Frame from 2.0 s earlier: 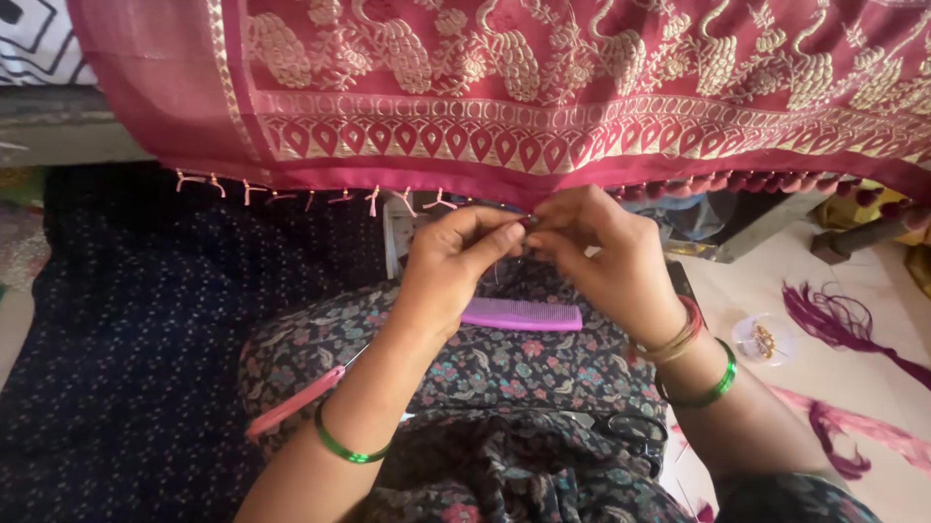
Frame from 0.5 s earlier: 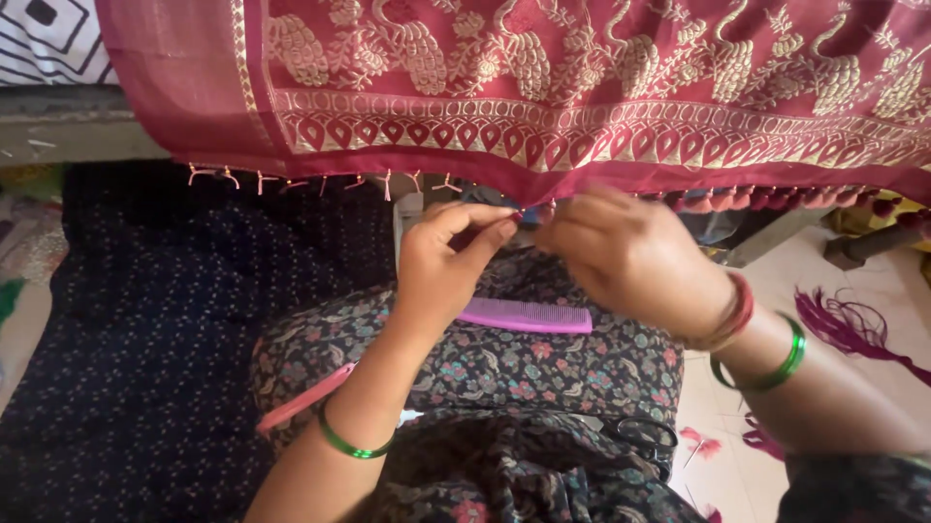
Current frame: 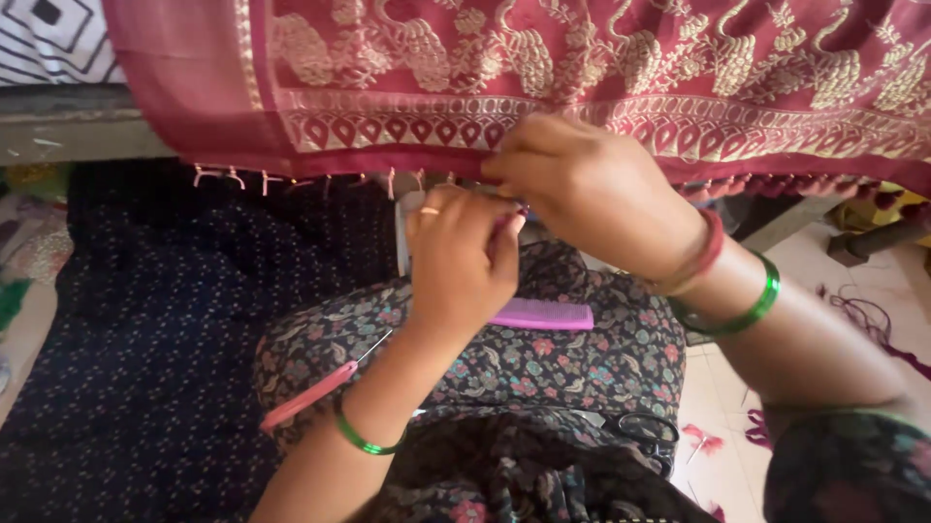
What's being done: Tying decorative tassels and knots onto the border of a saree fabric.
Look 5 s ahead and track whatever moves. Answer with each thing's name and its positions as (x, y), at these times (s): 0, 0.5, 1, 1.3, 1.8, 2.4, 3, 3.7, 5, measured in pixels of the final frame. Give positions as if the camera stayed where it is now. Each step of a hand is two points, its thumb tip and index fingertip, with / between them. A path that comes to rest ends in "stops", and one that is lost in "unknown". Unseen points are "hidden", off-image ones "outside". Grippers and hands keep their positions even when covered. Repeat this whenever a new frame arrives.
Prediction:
magenta silk thread bundle: (515, 216) (537, 217) (529, 224) (518, 236) (522, 236) (528, 216) (534, 216) (521, 226) (546, 229)
left hand: (514, 219)/(509, 213) (533, 223)/(524, 213) (533, 234)/(522, 225) (498, 202)/(486, 207) (521, 211)/(522, 208) (530, 230)/(522, 225) (542, 240)/(538, 229) (525, 229)/(518, 228) (535, 246)/(531, 239)
right hand: (519, 190)/(495, 169) (554, 213)/(547, 212) (541, 215)/(537, 217) (540, 219)/(538, 217) (534, 221)/(539, 215) (541, 212)/(546, 202) (580, 254)/(563, 241) (545, 230)/(530, 215) (580, 189)/(569, 185)

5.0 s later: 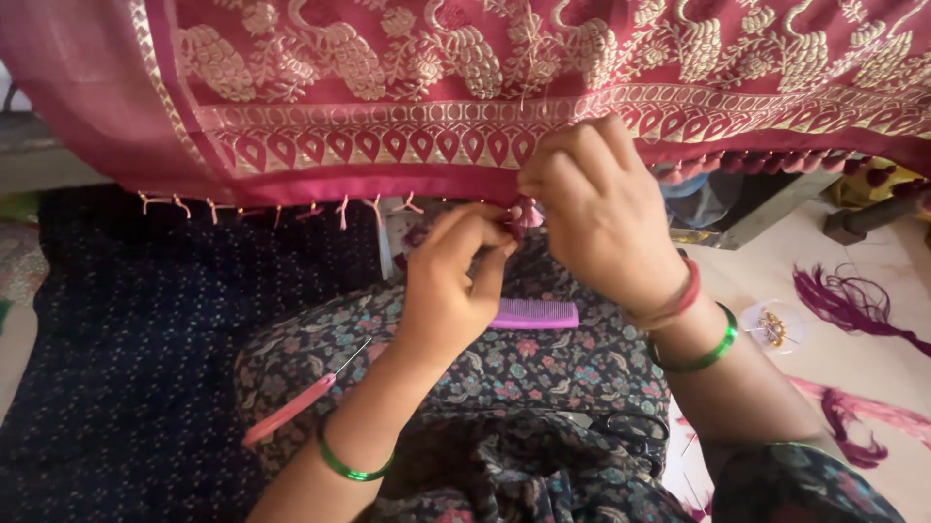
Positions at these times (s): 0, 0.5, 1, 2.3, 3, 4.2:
magenta silk thread bundle: (515, 227) (506, 225) (512, 245) (491, 235) (491, 244) (512, 247)
left hand: (505, 245)/(499, 238) (523, 254)/(517, 240) (477, 225)/(489, 205) (476, 222)/(468, 226) (484, 227)/(484, 222) (472, 226)/(464, 232)
right hand: (546, 184)/(532, 180) (520, 247)/(517, 236) (525, 245)/(530, 233) (543, 234)/(514, 219) (503, 219)/(504, 184) (542, 225)/(553, 222)

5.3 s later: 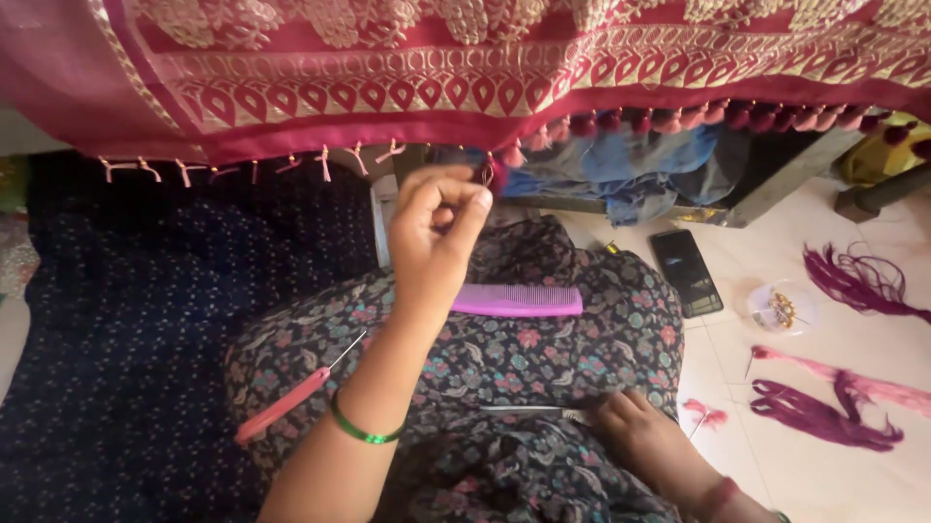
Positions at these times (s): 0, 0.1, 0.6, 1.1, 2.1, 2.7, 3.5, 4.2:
black-handled scissors: (570, 414) (577, 418) (633, 416) (582, 277) (595, 211) (570, 190) (559, 416) (559, 416)
magenta silk thread bundle: (495, 174) (494, 170) (479, 164) (469, 182) (481, 208) (485, 209) (459, 234) (447, 252)
left hand: (483, 196)/(478, 196) (483, 186)/(476, 187) (466, 173)/(462, 179) (445, 197)/(440, 197) (478, 192)/(494, 194) (482, 187)/(497, 190) (436, 211)/(454, 208) (459, 264)/(439, 229)
right hand: (614, 445)/(594, 418) (632, 467)/(604, 427) (670, 475)/(658, 444) (629, 342)/(629, 340) (635, 276)/(666, 244) (620, 233)/(621, 210) (494, 303)/(478, 269) (472, 240)/(467, 232)

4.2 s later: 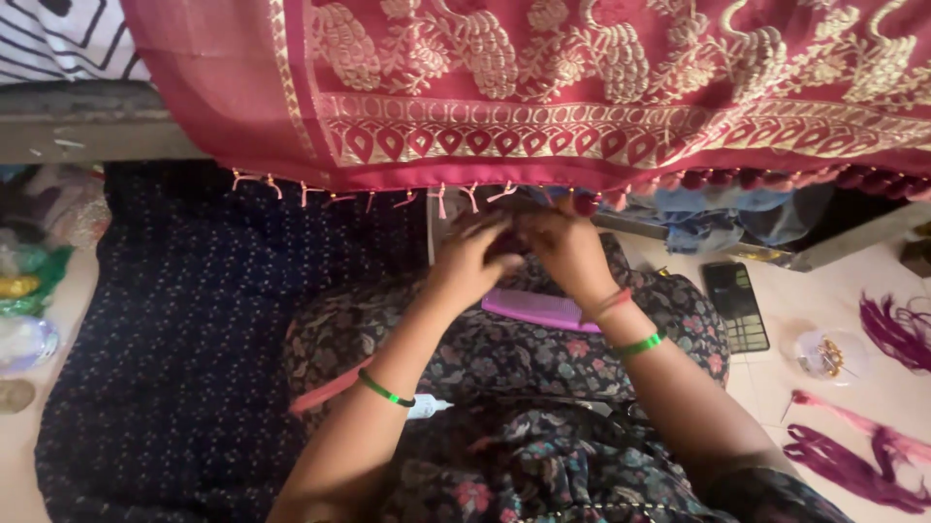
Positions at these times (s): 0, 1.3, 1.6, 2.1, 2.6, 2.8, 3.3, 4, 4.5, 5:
magenta silk thread bundle: (509, 241) hidden hidden hidden (538, 211) (537, 211) (534, 215) (521, 221) (560, 247) (563, 237)
left hand: (520, 255)/(506, 216) (525, 238)/(511, 192) (515, 168)/(545, 186) (553, 196)/(558, 196) (561, 216)/(559, 202) (558, 220)/(553, 211) (555, 223)/(548, 213) (558, 221)/(553, 211) (577, 208)/(598, 209) (582, 192)/(604, 210)
right hand: (535, 233)/(533, 224) (614, 246)/(611, 220) (598, 261)/(594, 247) (596, 252)/(590, 238) (612, 215)/(597, 189) (606, 214)/(594, 188) (607, 213)/(589, 192) (616, 201)/(610, 193) (624, 200)/(625, 182) (641, 193)/(653, 172)

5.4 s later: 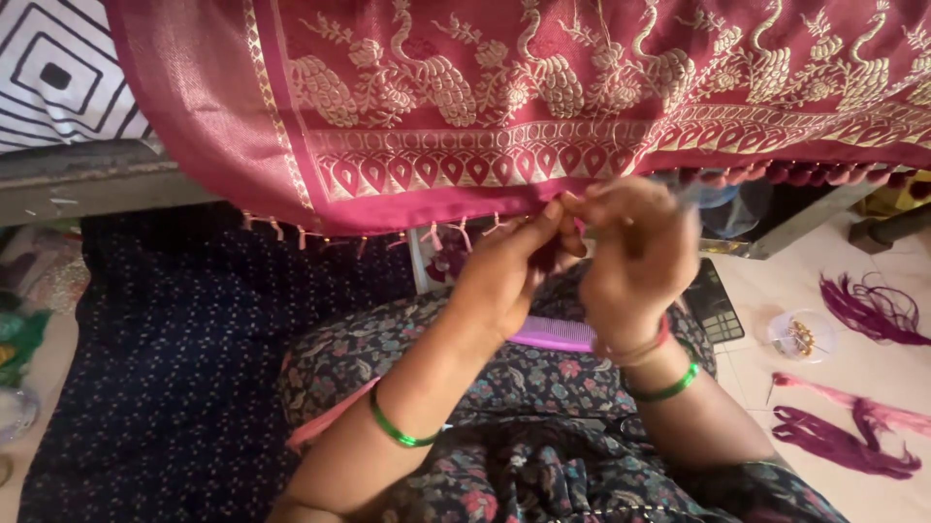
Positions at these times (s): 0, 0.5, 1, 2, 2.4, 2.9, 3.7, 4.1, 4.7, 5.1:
purple plastic comb: (553, 334) (553, 334) (553, 334) (553, 334) (553, 334) (553, 334) (670, 224) (644, 244) (589, 339) (559, 383)
magenta silk thread bundle: (547, 254) (559, 262) (548, 253) (530, 239) (517, 232) (525, 234) (529, 230) (527, 233) (530, 236) (520, 252)
left hand: (548, 212)/(569, 223) (565, 220)/(582, 237) (562, 225)/(576, 247) (528, 239)/(546, 239) (518, 226)/(519, 213) (527, 220)/(540, 217) (530, 213)/(547, 222) (533, 210)/(546, 222) (531, 218)/(544, 229) (524, 263)/(531, 261)
right hand: (613, 198)/(628, 200) (645, 174)/(664, 174) (688, 167)/(711, 166) (540, 301)/(558, 264) (546, 219)/(524, 228) (576, 237)/(569, 234) (638, 238)/(612, 221) (629, 253)/(601, 237) (590, 357)/(566, 335) (536, 241)/(531, 230)

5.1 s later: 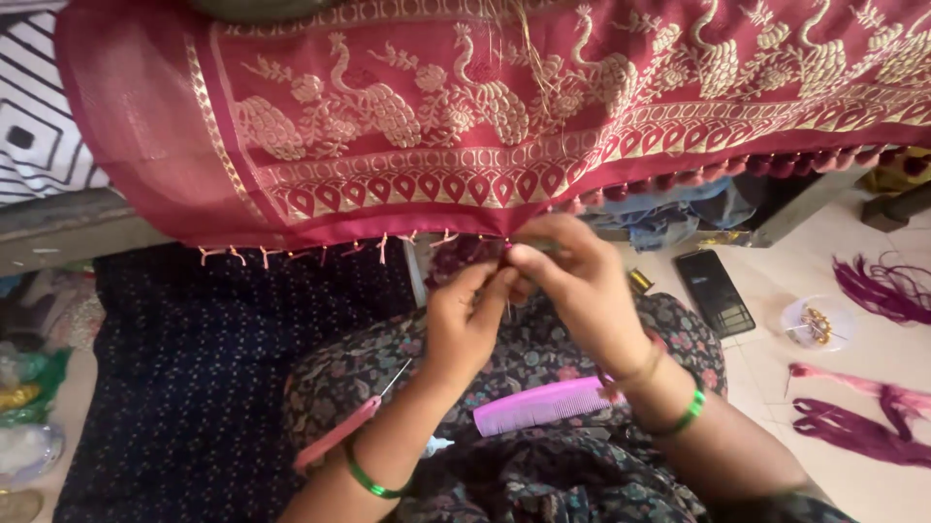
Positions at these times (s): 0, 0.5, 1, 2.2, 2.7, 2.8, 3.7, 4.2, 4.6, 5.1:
magenta silk thread bundle: (506, 264) (536, 263) (515, 260) (525, 246) (519, 248) (521, 249) (527, 248) (529, 254) (531, 253) (533, 245)
left hand: (512, 275)/(520, 272) (531, 248)/(546, 246) (526, 267)/(514, 252) (518, 224)/(521, 226) (517, 233)/(521, 232) (518, 234)/(523, 233) (506, 225)/(526, 227) stops
right hand: (520, 253)/(516, 242) (537, 272)/(522, 277) (531, 239)/(518, 251) unknown

